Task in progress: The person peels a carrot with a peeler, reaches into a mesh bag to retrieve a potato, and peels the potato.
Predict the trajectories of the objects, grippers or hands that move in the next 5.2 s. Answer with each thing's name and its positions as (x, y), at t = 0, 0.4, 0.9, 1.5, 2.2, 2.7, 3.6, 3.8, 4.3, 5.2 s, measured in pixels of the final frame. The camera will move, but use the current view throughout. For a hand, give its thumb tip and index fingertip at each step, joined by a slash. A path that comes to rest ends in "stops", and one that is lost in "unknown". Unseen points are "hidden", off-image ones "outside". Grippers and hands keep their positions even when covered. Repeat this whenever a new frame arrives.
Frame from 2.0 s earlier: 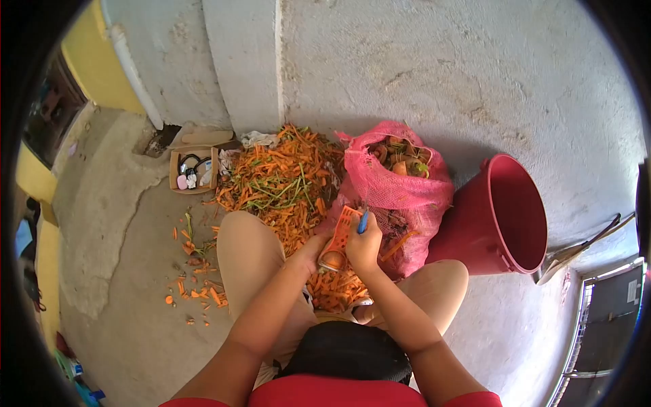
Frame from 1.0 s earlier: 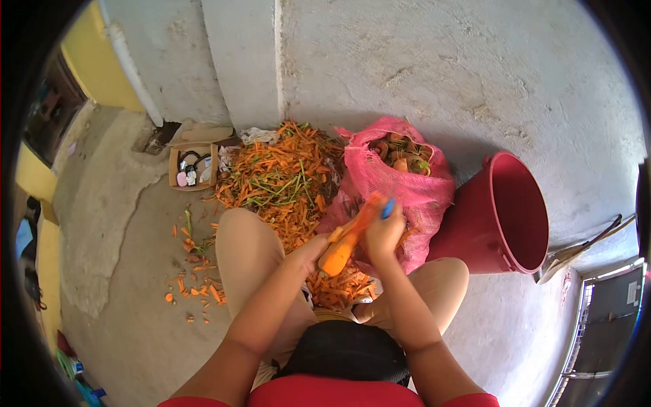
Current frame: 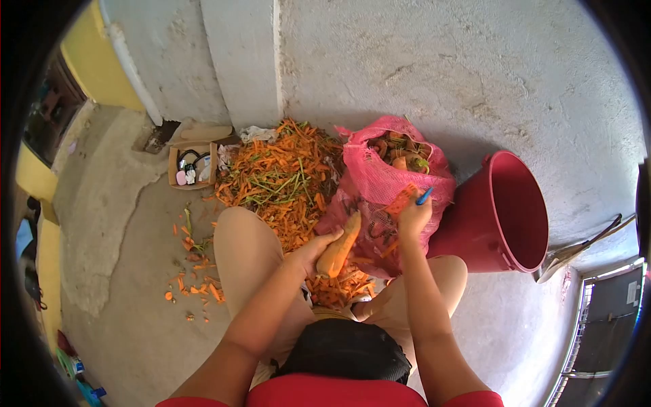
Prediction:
long tapered carrot: (339, 247) (337, 257) (338, 247) (341, 247) (344, 256) (338, 244) (337, 261) (342, 262) (339, 255) (342, 234)
orange plastic peeler: (399, 203) (344, 236) (366, 217) (409, 200) (411, 199) (390, 211) (349, 234) (367, 224) (354, 235) (397, 213)
blue-handled knife: (425, 195) (364, 219) (389, 212) (439, 188) (440, 188) (419, 209) (374, 227) (391, 215) (381, 230) (423, 208)
left hand: (340, 230)/(354, 245) (341, 230)/(352, 241) (340, 225)/(351, 235) (342, 231)/(354, 244) (347, 236)/(358, 251) (336, 225)/(354, 238) (341, 230)/(352, 245) (346, 238)/(359, 251) (343, 232)/(352, 243) (348, 245)/(338, 233)
right hand: (416, 190)/(415, 195) (358, 218)/(362, 220) (376, 204)/(378, 203) (429, 185)/(426, 194) (426, 186)/(426, 195) (408, 199)/(406, 204) (361, 220)/(364, 216) (382, 210)/(385, 213) (371, 222)/(372, 218) (413, 203)/(413, 211)

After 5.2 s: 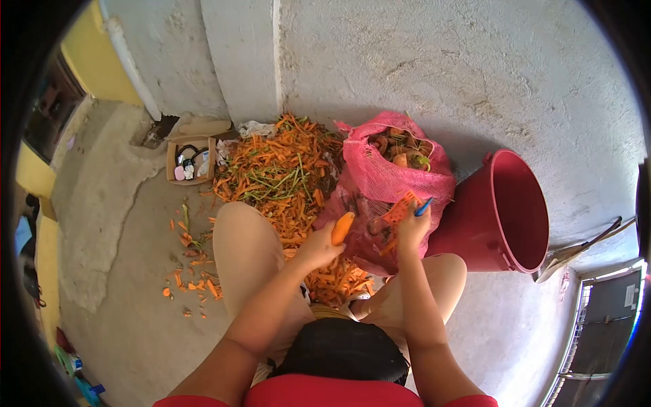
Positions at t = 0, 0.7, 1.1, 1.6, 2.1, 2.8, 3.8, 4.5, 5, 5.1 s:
long tapered carrot: (341, 231) (344, 260) (344, 258) (340, 246) (348, 254) (349, 253) (349, 258) (341, 254) (338, 232) (343, 235)
orange plastic peeler: (397, 211) (410, 200) (368, 223) (401, 221) (385, 215) (407, 200) (397, 206) (406, 202) (357, 265) (357, 260)
blue-handled knife: (423, 207) (431, 195) (393, 221) (424, 217) (408, 213) (431, 198) (420, 199) (428, 197) (359, 241) (364, 241)
left hand: (346, 242)/(336, 230) (355, 269)/(362, 255) (347, 230)/(364, 243) (353, 252)/(351, 230) (360, 264)/(359, 243) (357, 267)/(357, 252) (357, 272)/(362, 261) (354, 264)/(354, 255) (338, 251)/(330, 236) (341, 254)/(337, 240)
right hand: (413, 200)/(414, 209) (425, 191)/(426, 197) (384, 210)/(385, 211) (414, 212)/(415, 215) (400, 205)/(402, 210) (422, 193)/(422, 197) (413, 195)/(414, 200) (420, 193)/(419, 199) (359, 248)/(363, 247) (362, 249)/(365, 249)

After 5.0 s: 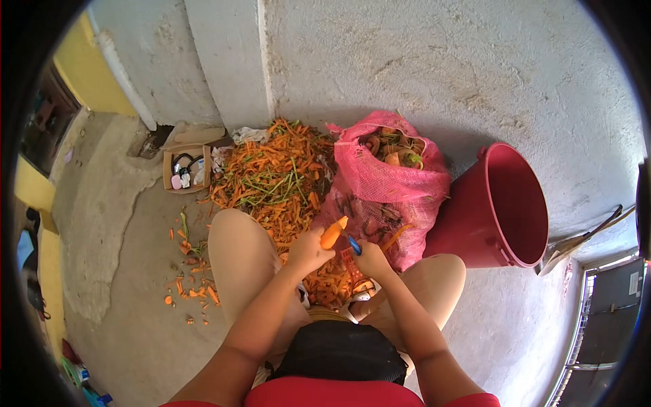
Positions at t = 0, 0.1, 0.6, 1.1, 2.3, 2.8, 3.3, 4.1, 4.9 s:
long tapered carrot: (331, 235) (335, 238) (326, 243) (332, 237) (350, 241) (337, 235) (339, 243) (351, 252) (532, 205)
orange plastic peeler: (352, 267) (351, 261) (355, 255) (356, 268) (374, 223) (360, 272) (360, 273) hidden (511, 224)
blue-handled knife: (353, 243) (358, 243) (362, 236) (350, 242) (388, 225) (359, 250) (360, 251) hidden (537, 221)
left hand: (331, 253)/(322, 239) (334, 257)/(330, 243) (341, 246)/(337, 231) (340, 250)/(335, 232) (343, 258)/(345, 238) (335, 251)/(331, 236) (333, 257)/(332, 242) (344, 259)/(345, 242) (346, 251)/(341, 236)
right hand: (352, 250)/(357, 249) (356, 251)/(359, 251) (359, 242)/(363, 239) (358, 250)/(361, 247) (375, 221)/(373, 219) (360, 257)/(364, 253) (358, 255)/(361, 256) (355, 255)/(353, 255) (523, 213)/(528, 209)

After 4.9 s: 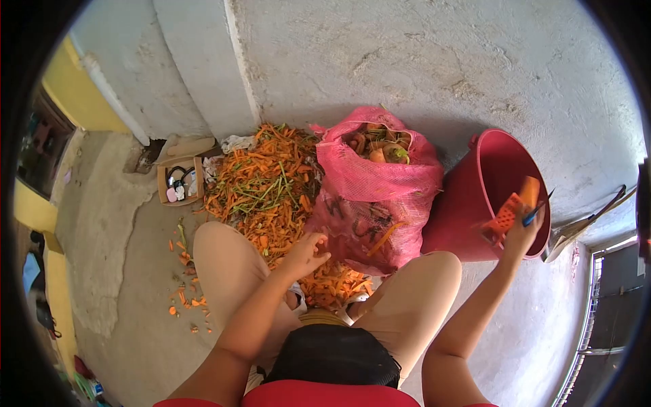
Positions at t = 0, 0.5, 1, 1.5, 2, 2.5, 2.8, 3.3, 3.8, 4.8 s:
orange plastic peeler: (506, 218) (408, 219) (404, 221) (410, 218) (411, 216) (410, 218) (403, 227) (357, 288) (348, 302) (350, 305)
blue-handled knife: (534, 213) (433, 209) (422, 206) (432, 205) (432, 206) (433, 205) (422, 208) (335, 269) (330, 282) (328, 284)
short thick carrot: hidden hidden (383, 162) (383, 162) (377, 161) (357, 177) (305, 226) (295, 245) (300, 258) (319, 271)
left hand: (329, 256)/(324, 240) (367, 184)/(369, 163) (370, 255)/(372, 248) (385, 180)/(382, 172) (386, 161)/(365, 159) (341, 162)/(354, 160) (290, 209)/(312, 212) (298, 229)/(296, 230) (311, 247)/(306, 240) (331, 279)/(321, 261)
right hand: (518, 205)/(523, 200) (419, 202)/(414, 205) (412, 204)/(410, 210) (421, 201)/(417, 207) (421, 202)/(417, 205) (422, 201)/(418, 206) (411, 209)/(408, 219) (341, 274)/(346, 272) (342, 287)/(344, 285) (334, 293)/(343, 286)

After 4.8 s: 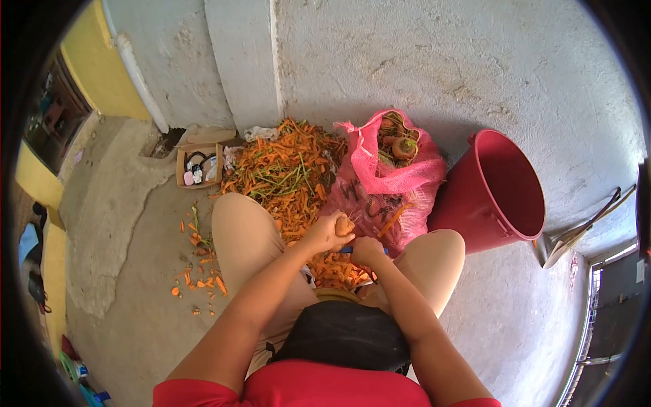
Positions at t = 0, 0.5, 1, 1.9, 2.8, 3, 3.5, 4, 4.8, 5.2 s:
orange plastic peeler: (366, 271) (372, 255) (363, 212) (387, 198) (379, 198) (394, 194) (345, 211) (382, 206) (395, 194) (340, 213)
blue-handled knife: (346, 249) (370, 232) (391, 195) (409, 179) (402, 185) (418, 185) (367, 196) (404, 188) (419, 185) (361, 200)
left hand: (353, 234)/(344, 220) (328, 206)/(339, 215) (340, 214)/(355, 224) (335, 211)/(347, 220) (344, 212)/(355, 225) (339, 210)/(351, 222) (342, 212)/(353, 221) (340, 213)/(351, 228) stops
right hand: (352, 257)/(359, 253) (366, 239)/(376, 242) (374, 191)/(378, 204) (398, 182)/(401, 191) (391, 180)/(395, 188) (407, 179)/(407, 186) (356, 194)/(362, 201) (396, 189)/(394, 197) (407, 180)/(406, 185) (348, 196)/(353, 196)

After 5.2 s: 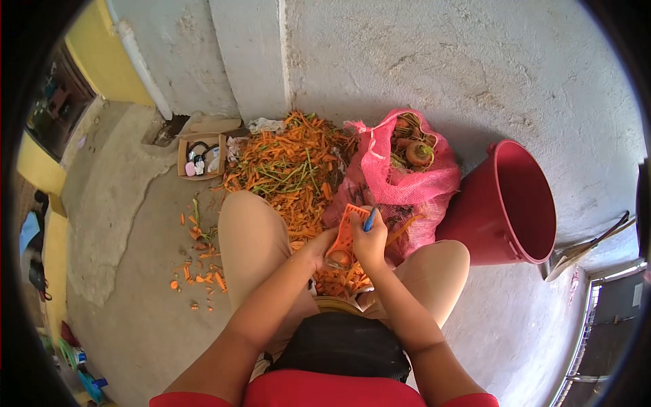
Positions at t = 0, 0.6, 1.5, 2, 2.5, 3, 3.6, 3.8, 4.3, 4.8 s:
orange plastic peeler: (346, 232) (360, 221) (348, 233) (376, 217) (404, 210) (355, 226) (359, 228) (388, 209) (380, 213) (393, 209)
blue-handled knife: (370, 219) (389, 211) (370, 220) (409, 203) (428, 199) (379, 213) (386, 214) (415, 196) (407, 202) (417, 200)
left hand: (344, 223)/(357, 234) (339, 226)/(353, 238) (343, 226)/(356, 238) (346, 225)/(360, 239) (348, 230)/(360, 244) (345, 222)/(358, 236) (346, 224)/(359, 234) (351, 227)/(363, 246) (349, 227)/(361, 243) (347, 231)/(354, 241)
right hand: (356, 214)/(361, 214) (371, 204)/(374, 206) (359, 216)/(364, 217) (388, 199)/(388, 201) (415, 195)/(417, 204) (369, 208)/(374, 214) (373, 209)/(374, 213) (404, 193)/(406, 204) (395, 199)/(396, 206) (410, 199)/(410, 207)

